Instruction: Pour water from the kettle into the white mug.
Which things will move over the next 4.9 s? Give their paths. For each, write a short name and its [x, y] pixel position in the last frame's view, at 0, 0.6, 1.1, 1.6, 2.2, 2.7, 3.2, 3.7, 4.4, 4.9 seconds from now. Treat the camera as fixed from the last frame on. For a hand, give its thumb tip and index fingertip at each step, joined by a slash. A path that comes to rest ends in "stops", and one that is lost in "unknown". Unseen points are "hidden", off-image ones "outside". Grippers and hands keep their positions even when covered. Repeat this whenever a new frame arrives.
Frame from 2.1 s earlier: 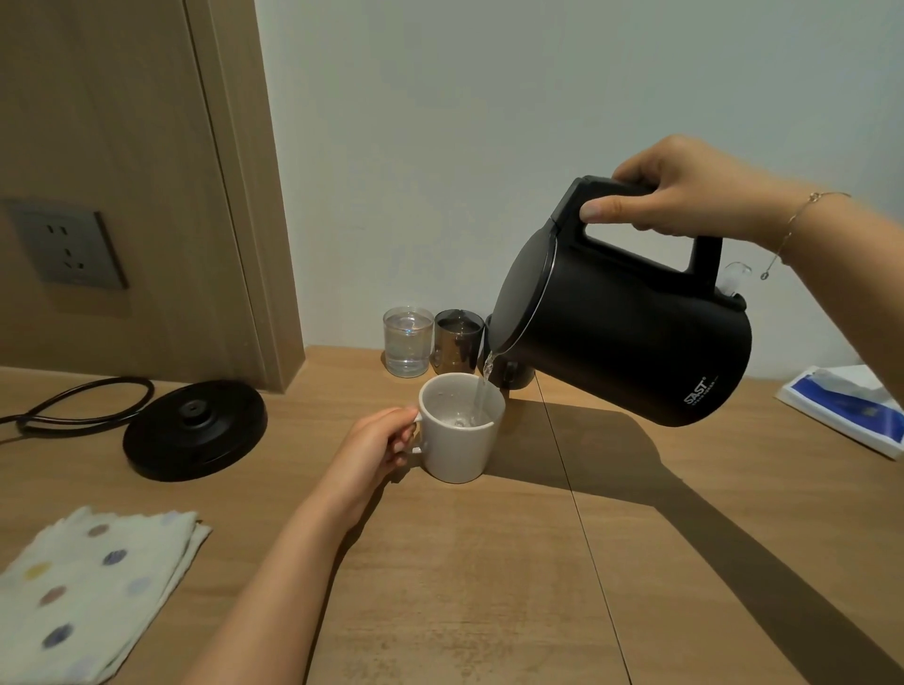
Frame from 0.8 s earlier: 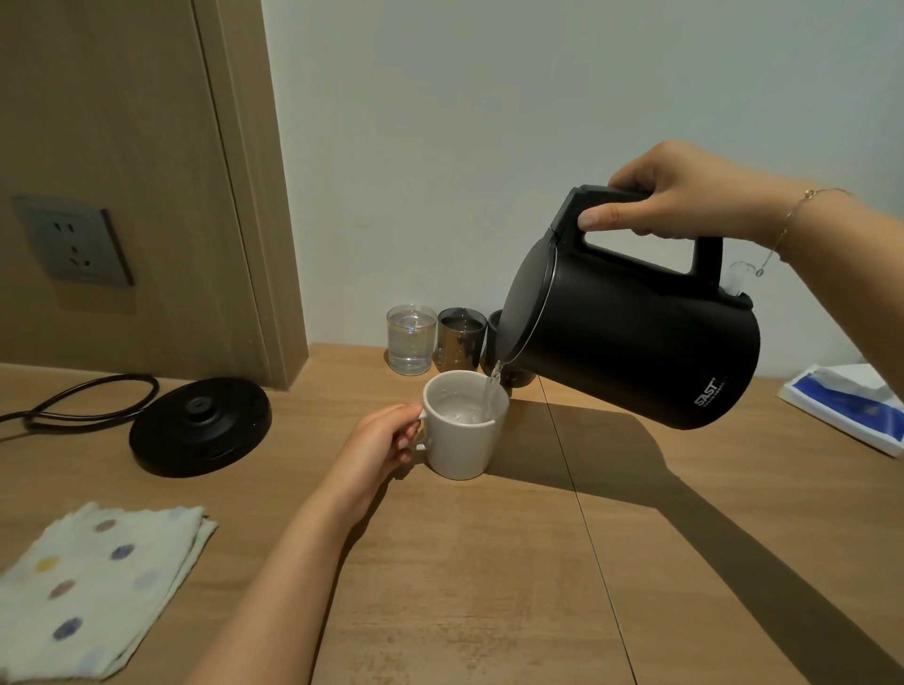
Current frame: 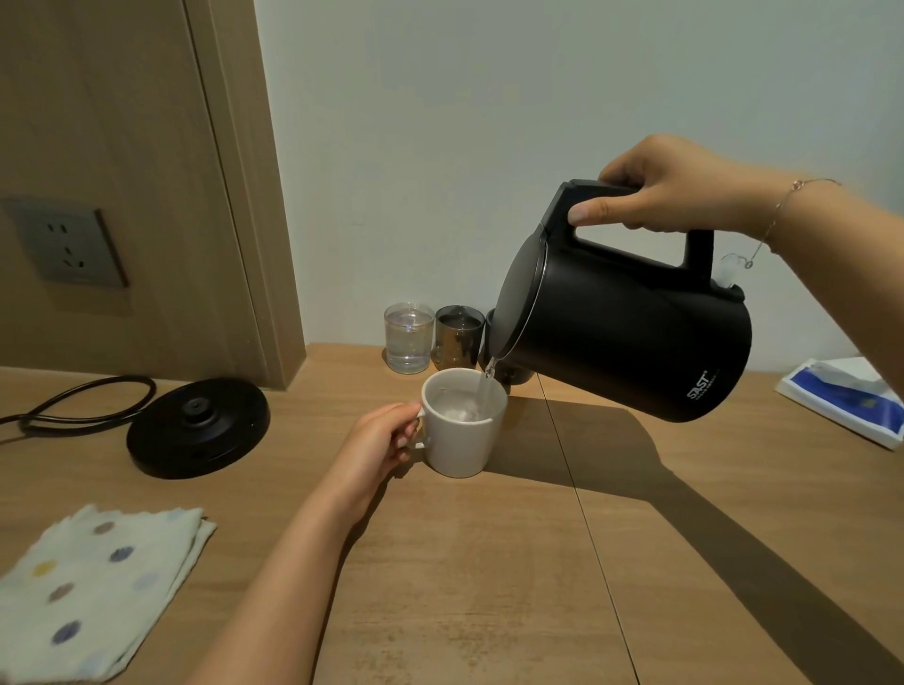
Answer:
black electric kettle: [627, 321] [633, 319] [635, 315] [631, 310] [625, 309] [616, 308] [616, 308] [618, 311] [601, 371] [628, 395]
right hand: [568, 213]/[628, 223] [565, 211]/[630, 217] [565, 207]/[635, 209] [556, 202]/[626, 206] [541, 206]/[613, 203] [525, 206]/[598, 203] [523, 208]/[597, 202] [522, 209]/[594, 202] [614, 260]/[651, 291] [743, 326]/[733, 367]

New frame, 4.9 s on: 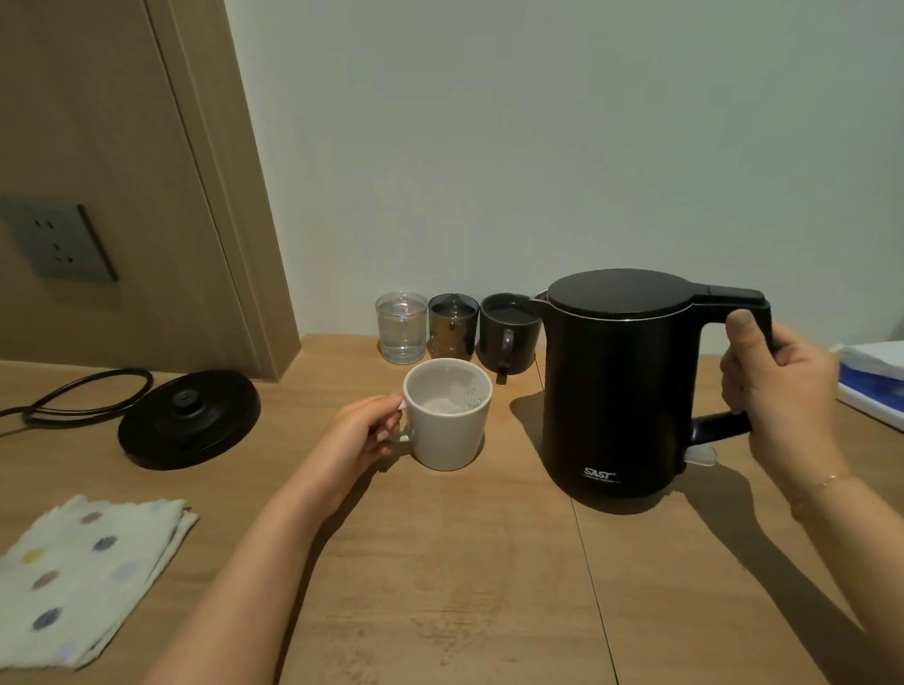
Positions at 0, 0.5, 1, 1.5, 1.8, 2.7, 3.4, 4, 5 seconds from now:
black electric kettle: [621, 384] [615, 391] [585, 387] [487, 366] [453, 355] stops
white mug: [446, 414] [441, 418] [436, 418] [380, 418] [364, 437] [636, 476] [620, 410] [580, 364] [566, 337]
left hand: [403, 397]/[392, 428] [404, 404]/[402, 448] [397, 414]/[395, 449] [327, 414]/[329, 457] [301, 426]/[302, 480] [596, 470]/[604, 528] [611, 413]/[628, 446] [591, 369]/[608, 392] [579, 338]/[561, 343]
right hand: [741, 308]/[732, 353] [744, 351]/[717, 409] [701, 343]/[691, 409] [568, 321]/[552, 378] [517, 317]/[499, 357] [672, 507]/[691, 419] [658, 421]/[643, 362] [622, 369]/[613, 348] [611, 332]/[604, 320]

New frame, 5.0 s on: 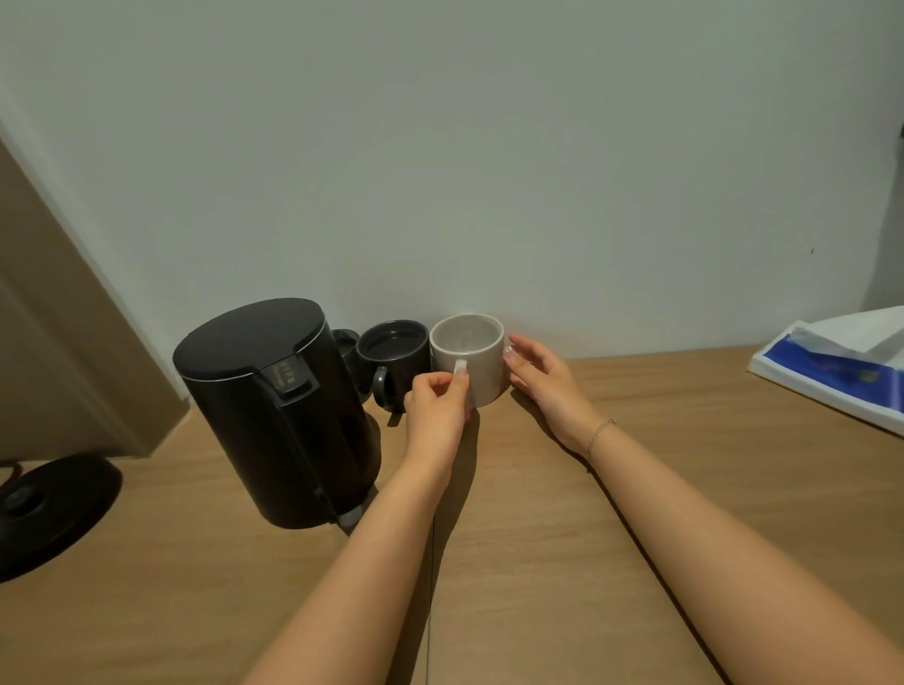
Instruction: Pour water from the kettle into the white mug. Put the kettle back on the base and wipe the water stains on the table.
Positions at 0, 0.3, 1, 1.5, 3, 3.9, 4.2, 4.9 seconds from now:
black electric kettle: [280, 414] [280, 414] [278, 421] [262, 415] outside outside stops
left hand: [461, 365]/[453, 371] [481, 425]/[470, 380] [152, 429]/[146, 390] [173, 399]/[187, 361] outside outside outside outside
right hand: [504, 351]/[506, 335] [523, 362]/[521, 338] [296, 399]/[300, 406] [254, 365]/[248, 421] outside [16, 518]/[56, 456] outside outside

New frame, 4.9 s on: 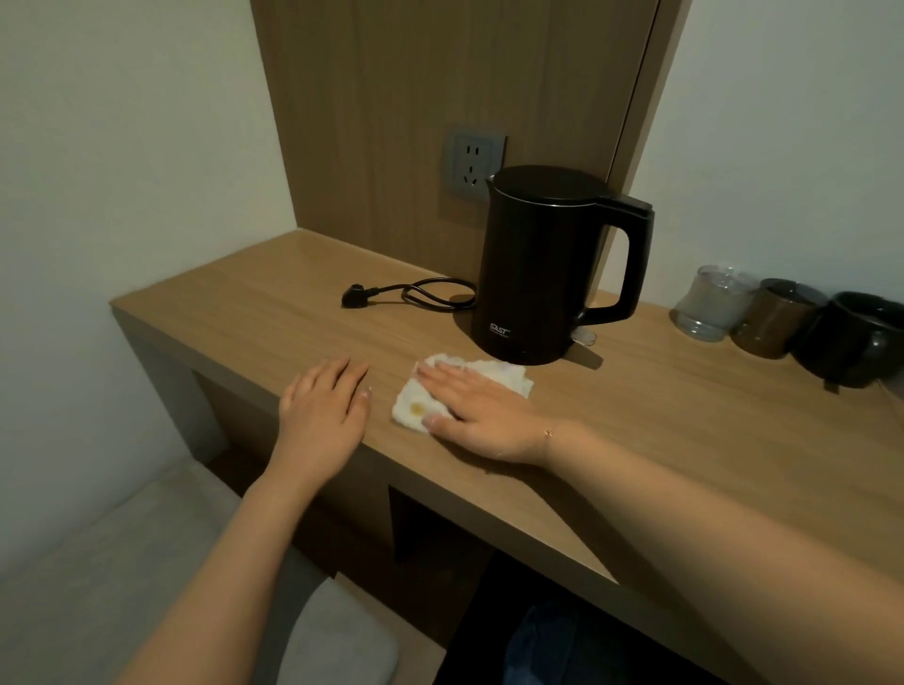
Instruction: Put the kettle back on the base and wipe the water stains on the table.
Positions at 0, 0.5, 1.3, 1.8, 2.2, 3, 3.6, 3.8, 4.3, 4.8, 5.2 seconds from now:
white polka-dot cloth: [460, 394] [450, 413] outside [898, 557] [759, 429] [666, 444] [577, 485] [688, 547] outside outside [788, 449]
left hand: [363, 382]/[363, 353] [360, 382]/[362, 355] [577, 468]/[559, 427] [581, 469]/[559, 427] [585, 461]/[564, 426] [541, 422]/[519, 400] [503, 435]/[508, 417] [555, 445]/[555, 409] [710, 488]/[692, 445] [714, 492]/[700, 443] [714, 490]/[700, 445]
right hand: [423, 414]/[416, 365] [406, 441]/[404, 381] [899, 589]/[851, 499] [872, 578]/[839, 475] [722, 430]/[725, 386] [664, 455]/[624, 406] [553, 500]/[527, 438] [669, 573]/[631, 487] outside [903, 523]/[861, 457] [773, 453]/[754, 407]

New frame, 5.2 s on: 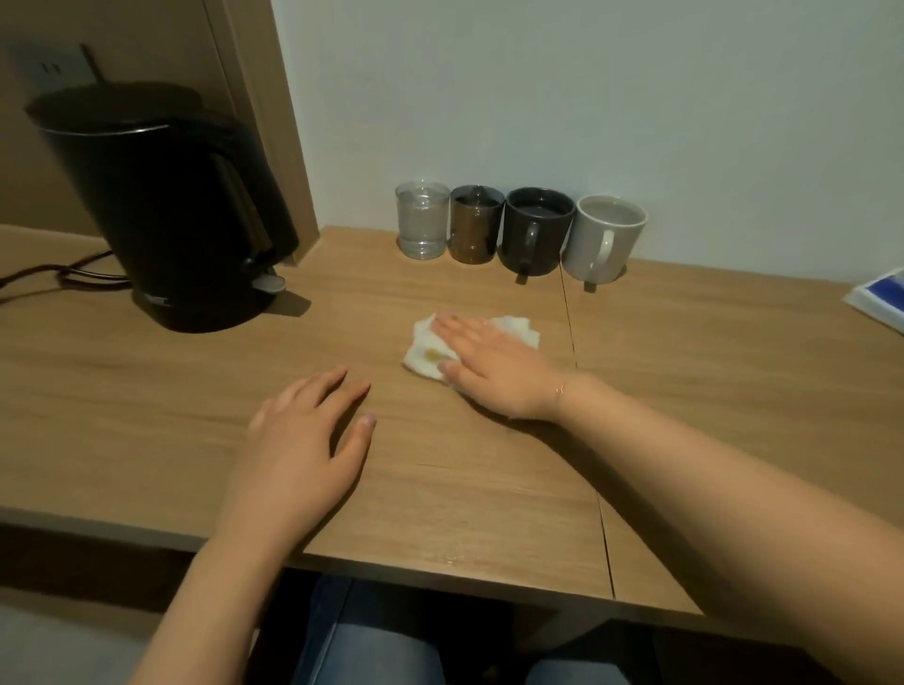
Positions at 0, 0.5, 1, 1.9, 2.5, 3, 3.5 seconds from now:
white polka-dot cloth: [469, 347] [397, 279] [344, 266] [181, 431] [653, 527] [631, 351] [654, 326]
left hand: [370, 413]/[371, 371] [269, 406]/[276, 374] [265, 410]/[276, 379] [82, 480]/[65, 424] [426, 446]/[413, 404] stops
right hand: [445, 357]/[440, 316] [369, 286]/[373, 260] [315, 271]/[322, 247] [120, 460]/[127, 396] [623, 540]/[592, 444] [597, 351]/[597, 314] [619, 322]/[628, 293]

